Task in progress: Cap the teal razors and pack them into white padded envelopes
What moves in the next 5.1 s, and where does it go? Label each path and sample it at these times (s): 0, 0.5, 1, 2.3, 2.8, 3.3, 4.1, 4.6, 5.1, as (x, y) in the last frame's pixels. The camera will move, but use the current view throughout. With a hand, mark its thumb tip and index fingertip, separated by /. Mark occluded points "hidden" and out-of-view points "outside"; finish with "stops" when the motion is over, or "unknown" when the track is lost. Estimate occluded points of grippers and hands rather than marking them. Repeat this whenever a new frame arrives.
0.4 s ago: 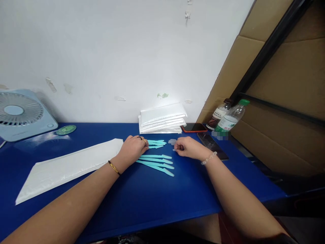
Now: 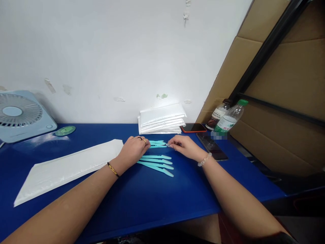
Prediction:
teal razor: (155, 146) (157, 150) (157, 157) (157, 157) hidden hidden hidden hidden hidden
teal razor: hidden (157, 144) (153, 144) (158, 153) (156, 156) (156, 156) hidden hidden hidden
teal razor: hidden hidden hidden (156, 144) (153, 146) (156, 145) (155, 151) stops
clear plastic razor cap: (167, 145) (165, 149) (168, 161) hidden hidden hidden hidden hidden hidden
clear plastic razor cap: hidden hidden (179, 144) (170, 154) hidden hidden hidden hidden hidden
clear plastic razor cap: hidden hidden hidden hidden (178, 145) (167, 144) (168, 154) stops
clear plastic razor cap: hidden hidden hidden hidden hidden hidden (169, 143) (171, 137) (171, 135)
left hand: (150, 145)/(147, 149) (153, 147)/(151, 153) (146, 145)/(147, 144) (152, 149)/(150, 152) (146, 146)/(144, 150) (150, 144)/(146, 150) (145, 143)/(146, 141) stops
right hand: (172, 146)/(169, 146) (169, 149)/(166, 150) (181, 143)/(178, 143) (174, 148)/(172, 150) (181, 146)/(180, 146) (171, 145)/(170, 146) (173, 145)/(171, 143) (173, 137)/(172, 137) (173, 134)/(174, 137)

